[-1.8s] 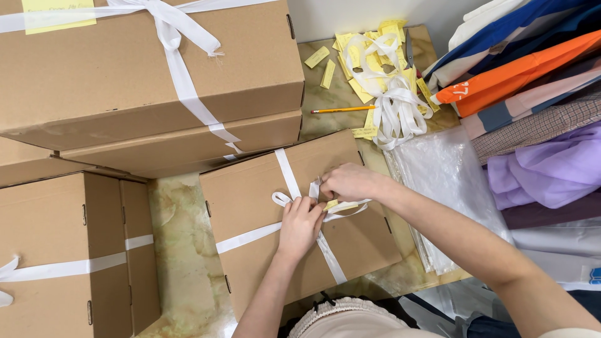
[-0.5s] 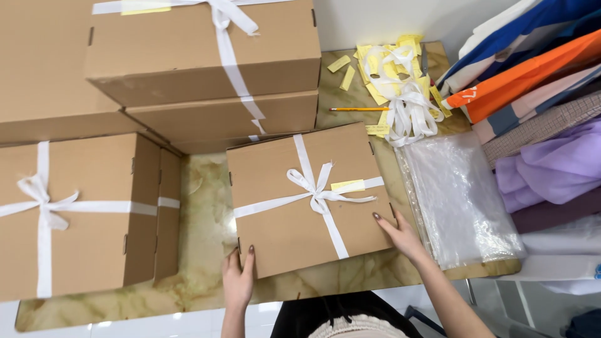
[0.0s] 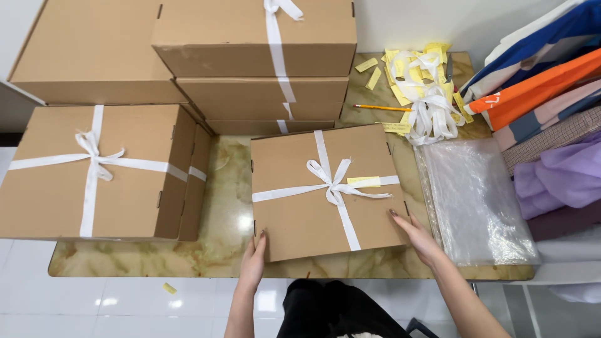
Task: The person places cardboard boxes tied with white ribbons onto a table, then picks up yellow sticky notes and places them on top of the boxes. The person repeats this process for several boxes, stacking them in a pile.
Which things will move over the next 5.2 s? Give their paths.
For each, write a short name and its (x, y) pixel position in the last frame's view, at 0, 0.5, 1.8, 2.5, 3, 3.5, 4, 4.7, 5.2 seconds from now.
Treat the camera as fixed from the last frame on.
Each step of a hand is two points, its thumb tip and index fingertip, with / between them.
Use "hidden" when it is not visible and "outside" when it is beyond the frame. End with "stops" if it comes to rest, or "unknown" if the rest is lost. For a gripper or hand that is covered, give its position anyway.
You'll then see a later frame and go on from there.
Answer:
cardboard box tied with white ribbon: (329, 192) (308, 217) outside outside outside stops
cardboard box tied with white ribbon: (96, 171) (96, 171) (96, 171) (96, 171) (96, 171) (123, 178) (112, 179) (93, 235) (178, 325)
left hand: (263, 233)/(258, 231) (219, 254)/(219, 237) (54, 35)/outside outside (92, 85)/(74, 71) (0, 211)/outside outside outside outside/(60, 333)
right hand: (394, 215)/(401, 208) (389, 255)/(390, 240) (460, 8)/outside outside (304, 77)/(342, 48) (144, 211)/(185, 184) (109, 219)/(149, 201) (130, 302)/(155, 279) outside

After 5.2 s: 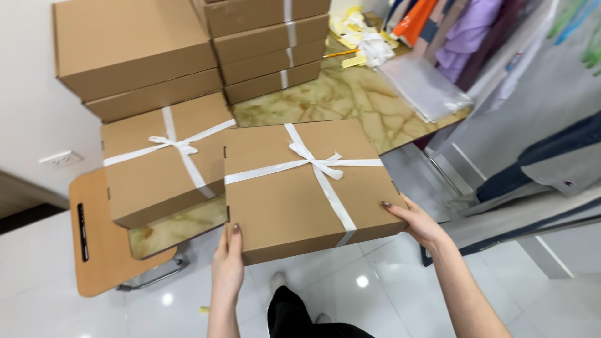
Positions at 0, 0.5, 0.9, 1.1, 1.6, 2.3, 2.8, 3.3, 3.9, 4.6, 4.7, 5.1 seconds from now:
cardboard box tied with white ribbon: (310, 186) (351, 149) (338, 117) (336, 107) (331, 99) stops
yellow sticky note: (354, 62) (354, 62) (354, 62) (354, 62) (354, 62) (348, 70) (362, 58) (350, 85) (347, 96) (347, 101) (349, 102) (349, 108)
left hand: (235, 227)/(230, 221) (297, 171)/(285, 175) (296, 143)/(284, 152) (300, 135)/(287, 144) (314, 115)/(291, 114) (349, 83)/(343, 79) (348, 96)/(343, 93) (350, 90)/(343, 85) (342, 86)/(338, 87) (345, 88)/(344, 86) stops
right hand: (386, 204)/(382, 191) (418, 162)/(414, 155) (396, 120)/(396, 115) (392, 107)/(390, 105) (375, 70)/(373, 70) (355, 69)/(354, 69) (365, 53)/(364, 51) (356, 75)/(351, 68) (352, 79)/(347, 78) (351, 78)/(348, 78) stops

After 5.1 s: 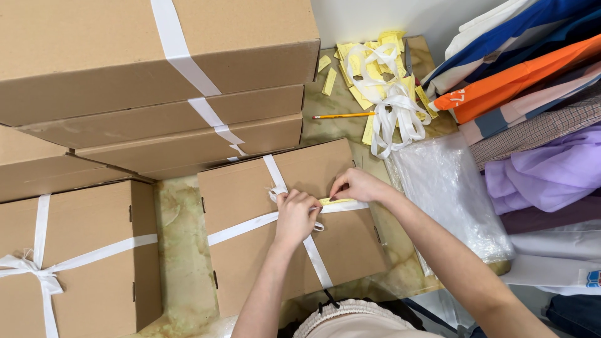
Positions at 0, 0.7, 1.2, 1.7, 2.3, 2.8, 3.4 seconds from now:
cardboard box tied with white ribbon: (292, 226) (292, 226) (292, 226) (292, 226) (290, 231) (308, 291) outside
left hand: (318, 211)/(317, 209) (317, 210)/(312, 202) (305, 211)/(298, 196) (220, 279)/(189, 270) (226, 295)/(215, 273) outside outside
right hand: (336, 200)/(330, 198) (336, 197)/(328, 192) (345, 207)/(339, 193) (352, 234)/(376, 206) (358, 257)/(361, 242) (387, 321)/(386, 295) outside

